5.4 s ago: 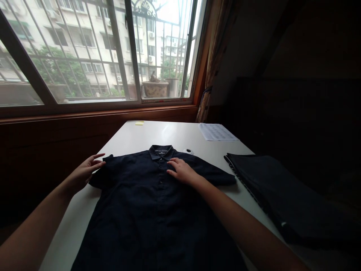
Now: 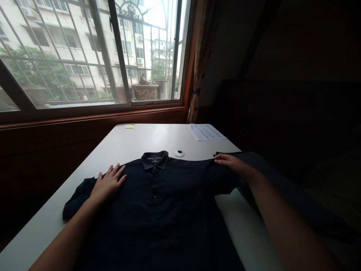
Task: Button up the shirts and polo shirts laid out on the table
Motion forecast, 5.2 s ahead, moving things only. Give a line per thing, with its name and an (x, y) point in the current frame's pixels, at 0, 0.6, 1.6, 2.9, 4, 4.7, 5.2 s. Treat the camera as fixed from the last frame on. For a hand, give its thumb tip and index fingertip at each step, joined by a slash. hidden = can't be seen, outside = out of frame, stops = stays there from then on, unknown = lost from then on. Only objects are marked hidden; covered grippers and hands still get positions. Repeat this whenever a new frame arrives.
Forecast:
right hand: (216, 161)/(214, 161) (220, 171)/(219, 154) (228, 180)/(229, 179) (180, 172)/(184, 162) (149, 192)/(148, 178) (150, 192)/(148, 181) (151, 192)/(148, 181)

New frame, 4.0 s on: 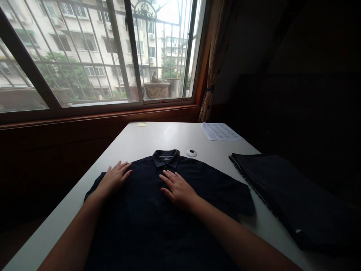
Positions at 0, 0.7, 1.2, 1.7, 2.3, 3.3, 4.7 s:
left hand: (131, 171)/(131, 164) (110, 179)/(104, 179) (103, 167)/(99, 159) (123, 181)/(132, 169) (133, 173)/(136, 163) (134, 178)/(139, 168) (93, 224)/(102, 214)
right hand: (162, 190)/(160, 176) (162, 190)/(160, 179) (163, 191)/(160, 179) (163, 191)/(160, 180) (156, 218)/(146, 207) (154, 223)/(146, 213) (157, 214)/(149, 209)

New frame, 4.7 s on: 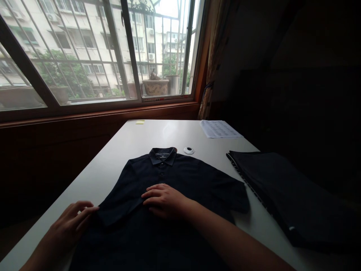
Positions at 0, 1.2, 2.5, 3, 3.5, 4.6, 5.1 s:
navy short-sleeved button shirt: (161, 210) (165, 206) (162, 206) (163, 207) (164, 200) (164, 192) (164, 190)
left hand: (89, 219)/(98, 210) (144, 163)/(140, 154) unknown
right hand: (151, 210)/(144, 206) (150, 211)/(141, 193) (174, 167)/(180, 157) (176, 164)/(181, 154) (177, 162)/(181, 153) (180, 156)/(180, 155) (179, 152)/(178, 150)

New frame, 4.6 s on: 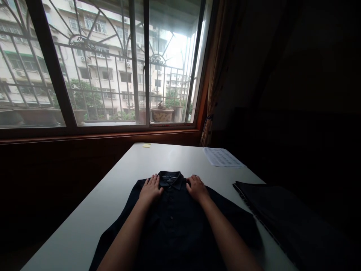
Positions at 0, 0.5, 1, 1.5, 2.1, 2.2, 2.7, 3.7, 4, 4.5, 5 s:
left hand: (163, 188)/(159, 176) (163, 182)/(160, 173) (162, 182)/(159, 173) (168, 181)/(170, 173) (232, 251)/(236, 233) (231, 248)/(233, 228) (216, 224)/(221, 222) (193, 207)/(197, 191) (199, 211)/(206, 204) (206, 218)/(204, 202) unknown
right hand: (188, 184)/(187, 182) (186, 179)/(185, 177) (209, 192)/(204, 186) (227, 197)/(230, 197) (236, 188)/(235, 185) (235, 182)/(234, 178) (223, 184)/(219, 176) (220, 222)/(219, 215) (229, 232)/(224, 218) (225, 223)/(228, 220) (228, 226)/(230, 220)

